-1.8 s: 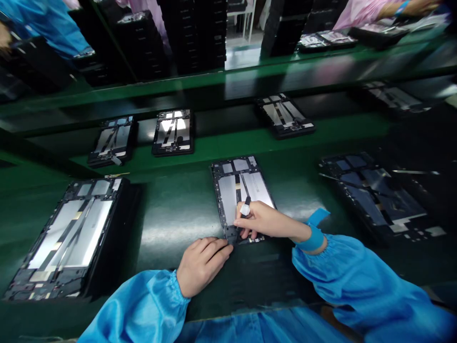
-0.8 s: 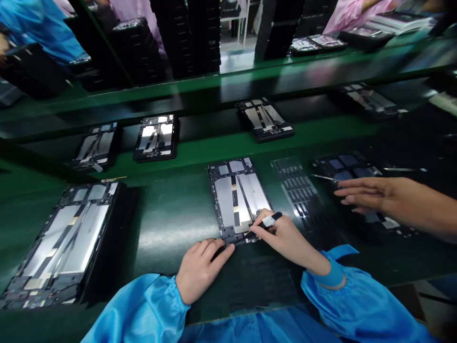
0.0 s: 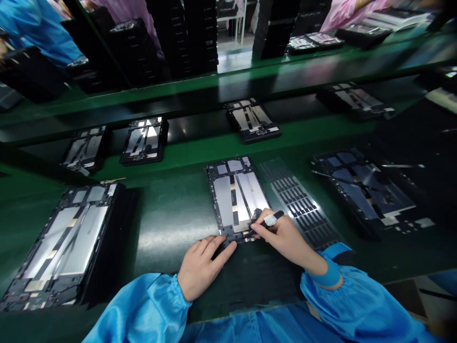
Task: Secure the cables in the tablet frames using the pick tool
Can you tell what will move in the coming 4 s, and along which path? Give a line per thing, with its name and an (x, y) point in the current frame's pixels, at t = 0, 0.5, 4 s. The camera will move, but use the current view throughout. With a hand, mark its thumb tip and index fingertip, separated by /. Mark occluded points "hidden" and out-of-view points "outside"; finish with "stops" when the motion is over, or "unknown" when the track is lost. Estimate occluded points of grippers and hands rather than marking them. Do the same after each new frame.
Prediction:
black tweezers with white label: (268, 220) (267, 222) (331, 258)
clear sheet of black tape strips: (299, 205) (299, 205) (303, 239)
left hand: (222, 253)/(233, 244) (229, 251)/(239, 239) (296, 286)/(292, 244)
right hand: (251, 223)/(256, 230) (251, 224)/(257, 231) (313, 258)/(312, 247)

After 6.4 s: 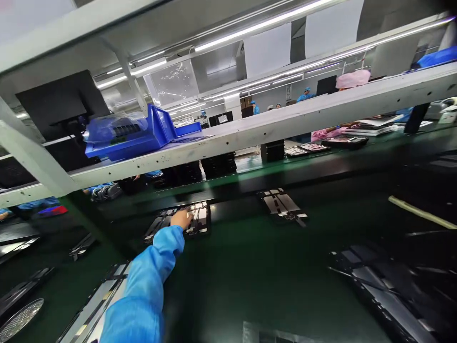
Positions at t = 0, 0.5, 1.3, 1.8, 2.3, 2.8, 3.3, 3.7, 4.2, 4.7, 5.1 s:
black tweezers with white label: hidden outside (302, 323) outside (264, 339) outside outside outside outside outside outside
open tablet frame: (196, 217) (197, 217) (252, 288) stops
left hand: (196, 211)/(192, 207) (193, 217)/(189, 216) outside/(231, 310) outside outside outside outside outside outside outside outside

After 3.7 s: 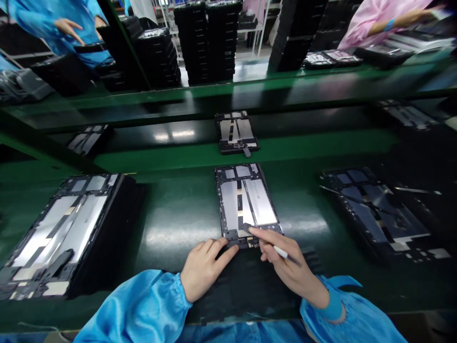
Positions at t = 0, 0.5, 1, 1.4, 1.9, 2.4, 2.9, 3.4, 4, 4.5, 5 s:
black tweezers with white label: (278, 251) (271, 256) (282, 257) (268, 261) (306, 254) (262, 261) (265, 260) (248, 214) (247, 214) (248, 215) (269, 224)
left hand: (225, 256)/(236, 246) (224, 254)/(236, 245) (222, 257)/(234, 249) (223, 257)/(233, 249) (209, 299)/(218, 288) (233, 313)/(242, 296) (235, 314)/(244, 299) (228, 256)/(232, 253) (227, 256)/(232, 252) (224, 257)/(236, 249) (224, 255)/(236, 247)
right hand: (261, 244)/(246, 231) (254, 250)/(248, 251) (262, 249)/(255, 246) (253, 256)/(244, 255) (283, 251)/(279, 250) (247, 270)/(252, 274) (248, 264)/(254, 272) (231, 227)/(240, 228) (232, 227)/(240, 228) (232, 227)/(240, 228) (255, 228)/(257, 232)

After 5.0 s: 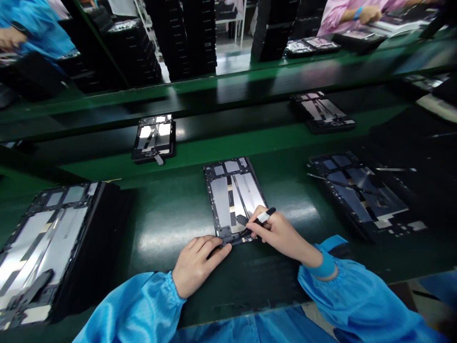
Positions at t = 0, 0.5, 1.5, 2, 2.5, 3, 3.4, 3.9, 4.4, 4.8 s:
black tweezers with white label: (261, 218) (261, 218) (260, 215) (287, 207) (273, 209) (264, 207) (293, 206) (296, 230) (300, 232) (253, 248)
open tablet frame: (235, 197) (235, 197) (235, 197) (235, 190) (209, 113) stops
open tablet frame: (154, 137) (154, 137) (154, 137) (154, 137) (154, 137) (181, 158) (195, 169) (242, 205) stops
left hand: (218, 254)/(230, 245) (220, 253)/(230, 246) (226, 251)/(237, 240) (239, 229)/(240, 215) (155, 136)/(145, 132) unknown
right hand: (246, 224)/(249, 227) (246, 222)/(250, 227) (245, 220)/(250, 226) (271, 201)/(268, 202) (257, 206)/(253, 205) (252, 205)/(246, 204) (275, 199)/(267, 196) (283, 230)/(276, 212) (278, 237)/(274, 216) (242, 242)/(230, 240)

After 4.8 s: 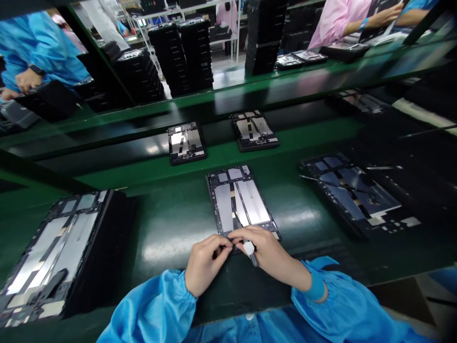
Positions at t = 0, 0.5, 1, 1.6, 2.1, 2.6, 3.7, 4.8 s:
black tweezers with white label: (248, 247) (248, 244) (247, 249) (247, 249) (260, 246) (264, 253) (267, 263) (243, 213)
left hand: (229, 247)/(233, 247) (229, 248)/(232, 245) (221, 257)/(231, 247) (219, 257)/(230, 250) (220, 257)/(233, 247) (224, 257)/(233, 248) (230, 307)/(240, 297) (221, 258)/(228, 252)
right hand: (239, 241)/(227, 240) (237, 242)/(229, 238) (238, 244)/(227, 240) (239, 244)/(228, 240) (245, 244)/(233, 235) (249, 249)/(244, 250) (249, 269)/(250, 272) (227, 229)/(235, 229)

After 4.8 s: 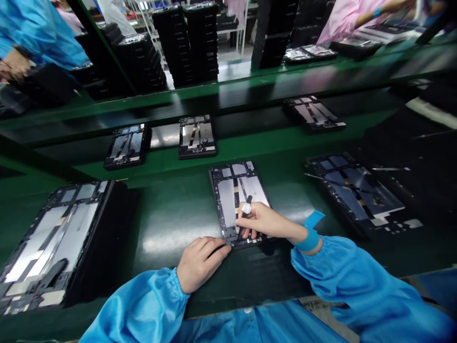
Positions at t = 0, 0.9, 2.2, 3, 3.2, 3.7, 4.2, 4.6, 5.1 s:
black tweezers with white label: (246, 209) (246, 211) (264, 215) (270, 211) (294, 204) (297, 208) (284, 202) (314, 206) (307, 202)
open tablet frame: (241, 201) (241, 201) (241, 201) (241, 201) (247, 183) (240, 108) stops
open tablet frame: (197, 136) (197, 136) (197, 136) (197, 136) (197, 136) (197, 136) (148, 131) (221, 204) (232, 201)
left hand: (223, 253)/(230, 247) (222, 253)/(230, 246) (222, 252)/(236, 242) (227, 250)/(235, 241) (243, 222)/(243, 214) (178, 144)/(172, 142) (142, 137)/(143, 141) (189, 210)/(191, 207) (215, 224)/(221, 220)
right hand: (231, 224)/(238, 224) (231, 227)/(239, 227) (249, 222)/(253, 227) (254, 217)/(257, 222) (278, 199)/(272, 200) (281, 201)/(272, 203) (272, 197)/(264, 198) (299, 196)/(288, 196) (294, 195)/(280, 189)

